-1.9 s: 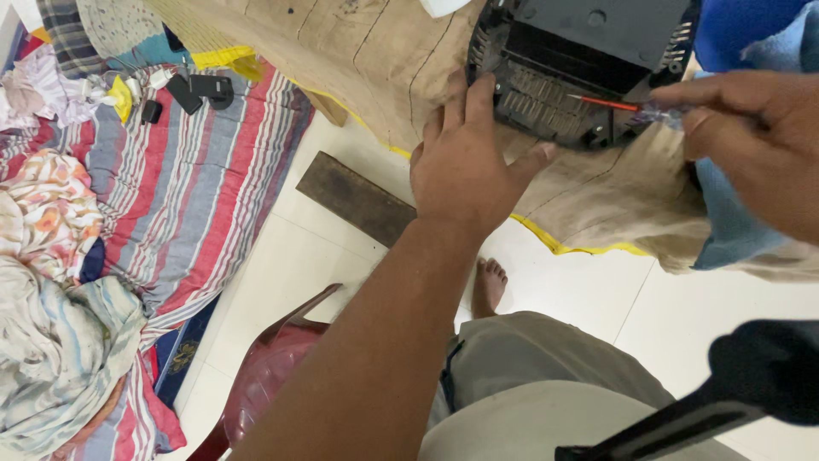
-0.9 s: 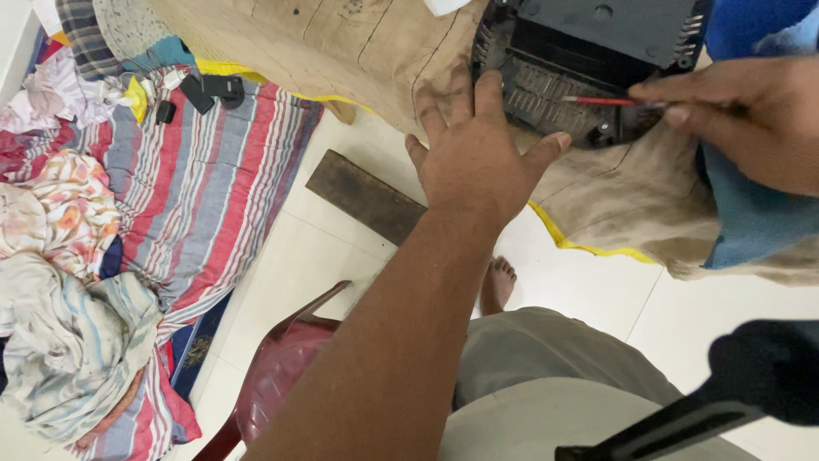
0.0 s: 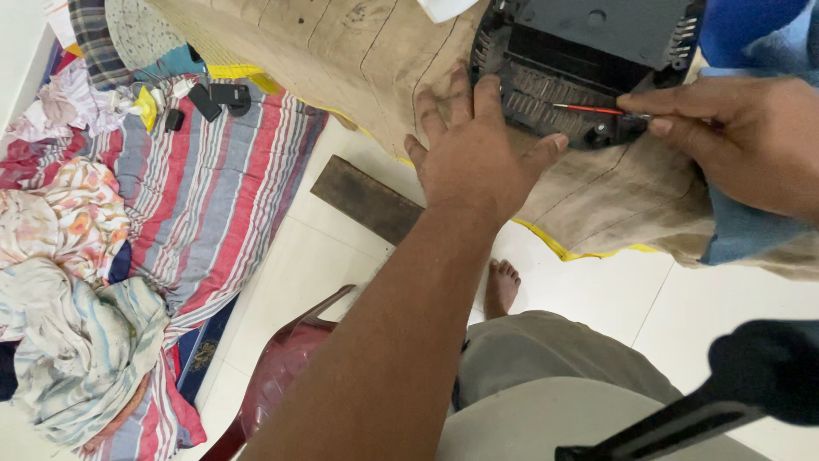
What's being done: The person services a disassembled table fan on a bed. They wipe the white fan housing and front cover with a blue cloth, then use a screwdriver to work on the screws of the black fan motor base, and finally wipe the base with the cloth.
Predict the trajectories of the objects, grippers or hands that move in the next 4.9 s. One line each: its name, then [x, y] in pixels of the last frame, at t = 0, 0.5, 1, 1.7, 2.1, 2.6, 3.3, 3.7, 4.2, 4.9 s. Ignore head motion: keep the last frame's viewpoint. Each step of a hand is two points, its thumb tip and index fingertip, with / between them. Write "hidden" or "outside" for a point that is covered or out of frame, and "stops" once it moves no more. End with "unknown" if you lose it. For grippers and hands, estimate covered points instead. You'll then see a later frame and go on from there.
red-shafted screwdriver with clear handle: [631, 115] [622, 126] [624, 126] [625, 119] [631, 128] [650, 101] [640, 117] [637, 126] [641, 109] [644, 128]
right hand: [662, 123]/[640, 102] [653, 139]/[631, 118] [659, 124]/[637, 115] [659, 104]/[640, 110] [664, 129]/[645, 119] [678, 109]/[659, 97] [674, 119]/[653, 106] [670, 134]/[647, 115] [667, 121]/[645, 109] [680, 126]/[652, 114]

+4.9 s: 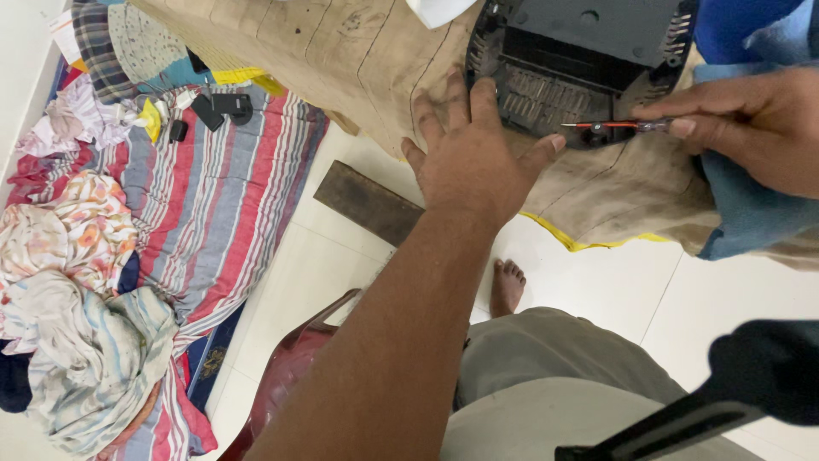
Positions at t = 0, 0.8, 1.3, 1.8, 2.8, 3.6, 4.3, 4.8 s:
red-shafted screwdriver with clear handle: [644, 124] [644, 115] [650, 106] [626, 94] [663, 104] [623, 94] [651, 124] [660, 114]
right hand: [680, 121]/[652, 109] [682, 123]/[659, 109] [669, 125]/[660, 99] [680, 125]/[658, 106] [675, 124]/[650, 99] [671, 128]/[642, 101] [680, 147]/[646, 109] [702, 136]/[660, 105]

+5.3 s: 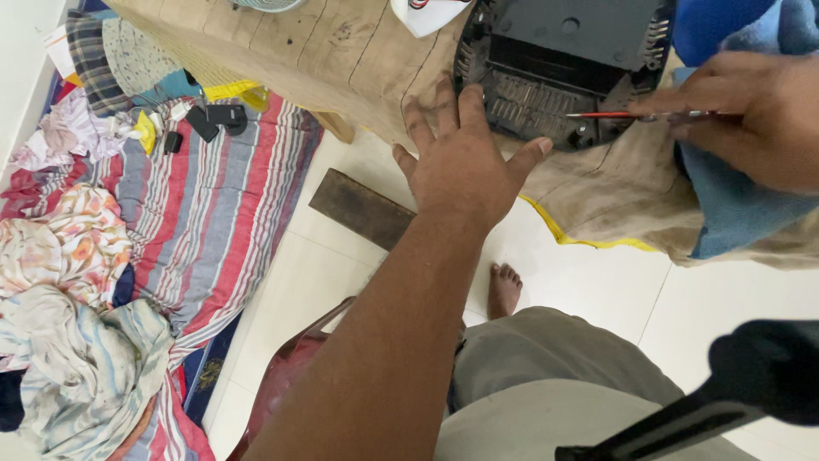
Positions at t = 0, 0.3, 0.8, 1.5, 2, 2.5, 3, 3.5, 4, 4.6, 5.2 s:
red-shafted screwdriver with clear handle: [648, 117] [650, 107] [640, 116] [650, 181] [652, 182] [643, 189] [625, 201] [627, 209] [636, 207] [645, 209] [637, 215]
black fan base: [564, 60] [563, 61] [564, 60] [571, 73] [573, 83] [573, 81] [575, 72] stops
left hand: [544, 150]/[469, 85] [544, 149]/[469, 84] [545, 148]/[470, 84] [542, 151]/[499, 75] [550, 158]/[509, 95] [551, 161]/[517, 105] [548, 159]/[518, 109] [549, 163]/[517, 109] stops
right hand: [688, 137]/[648, 113] [688, 133]/[647, 110] [671, 129]/[619, 114] [683, 203]/[658, 176] [678, 196]/[658, 174] [661, 208]/[657, 177] [623, 226]/[634, 191] [631, 235]/[642, 198] [641, 239]/[647, 200] [648, 236]/[655, 211] [641, 236]/[643, 200]

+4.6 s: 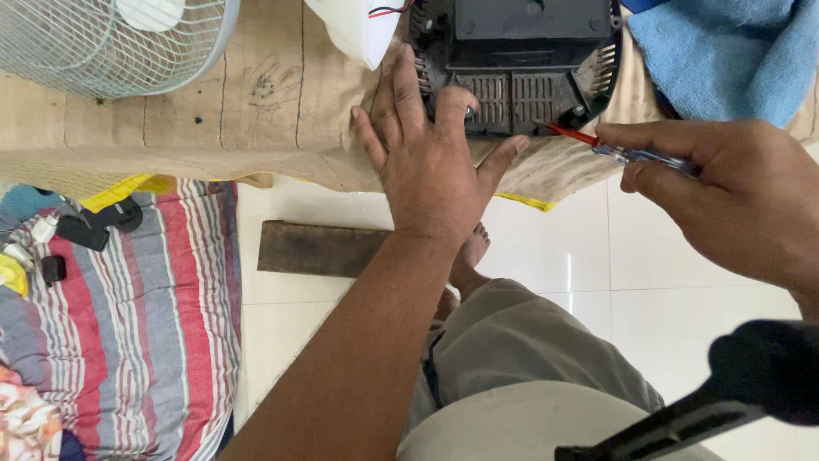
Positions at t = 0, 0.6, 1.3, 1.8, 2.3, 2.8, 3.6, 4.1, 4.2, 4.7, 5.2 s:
red-shafted screwdriver with clear handle: [617, 152] [616, 161] [605, 130] [686, 93] [634, 59] [574, 36] [617, 25] [601, 57] [604, 57] [615, 66] [574, 97]
black fan base: [516, 47] [515, 48] [514, 43] [512, 34] [506, 35] [489, 49] [483, 35] [478, 34] [476, 34] [484, 30] [531, 39]
left hand: [520, 144]/[466, 103] [518, 145]/[464, 103] [515, 141]/[462, 97] [516, 139]/[456, 84] [561, 153]/[524, 114] [546, 146]/[510, 115] [543, 149]/[504, 117] [557, 132]/[519, 86] [555, 135]/[521, 89] [551, 124]/[523, 82] [530, 4]/outside
right hand: [633, 177]/[624, 151] [631, 180]/[614, 145] [634, 146]/[608, 119] [716, 103]/[683, 75] [662, 69]/[626, 54] [617, 45]/[577, 41] [643, 28]/[602, 22] [640, 56]/[590, 42] [644, 57]/[596, 48] [645, 90]/[605, 52] [571, 130]/[559, 69]

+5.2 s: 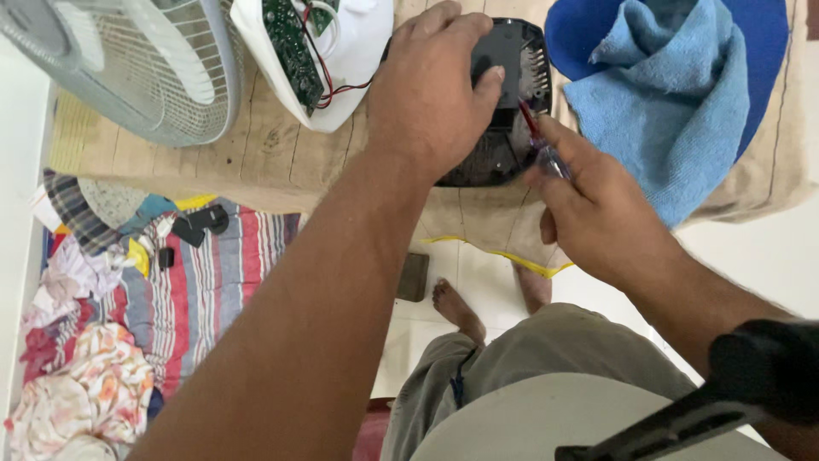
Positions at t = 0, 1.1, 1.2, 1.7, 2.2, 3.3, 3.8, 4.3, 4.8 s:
red-shafted screwdriver with clear handle: [546, 151] [546, 183] [551, 185] [555, 164] [582, 182] [567, 168] [587, 193] [562, 185] [583, 205]
left hand: [493, 74]/[483, 23] [504, 140]/[507, 16] [504, 140]/[508, 16] [506, 144]/[511, 23] [512, 142]/[517, 21] [503, 146]/[512, 26] [500, 145]/[507, 30] [505, 143]/[512, 25] [511, 139]/[517, 22]
right hand: [537, 182]/[538, 124] [545, 204]/[551, 147] [546, 204]/[550, 146] [564, 197]/[563, 143] [589, 202]/[579, 163] [584, 191]/[577, 158] [594, 204]/[580, 174] [611, 229]/[590, 193] [588, 218]/[577, 183]

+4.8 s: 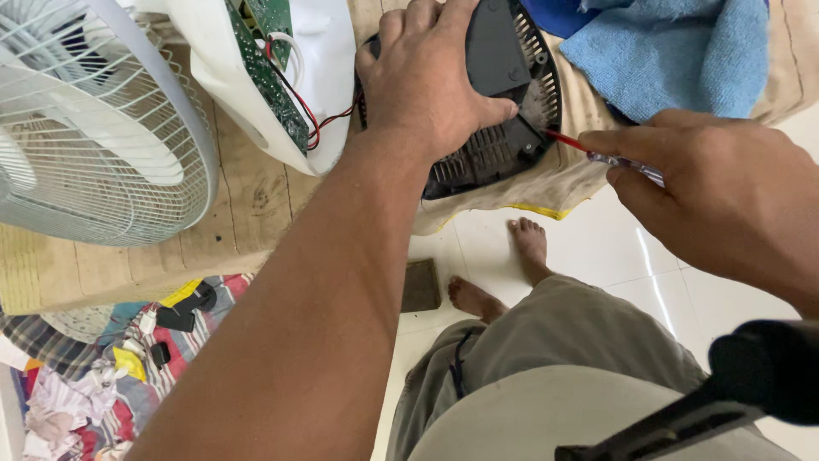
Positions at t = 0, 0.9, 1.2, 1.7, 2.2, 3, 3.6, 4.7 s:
red-shafted screwdriver with clear handle: [604, 156] [615, 113] [586, 84] [673, 55] outside outside outside outside
black fan base: [484, 90] [483, 91] [482, 89] [480, 86] [413, 81] [413, 81] [451, 74] [444, 103]
left hand: [501, 114]/outside [503, 117]/outside [503, 118]/outside [502, 120]/outside [608, 13]/outside [442, 230]/[380, 201] [520, 80]/[350, 69] [499, 147]/[363, 76]
right hand: [616, 168]/[589, 137] [652, 119]/[602, 94] [660, 83]/[606, 72] [695, 82]/[650, 62] [715, 21]/[667, 4] outside outside outside

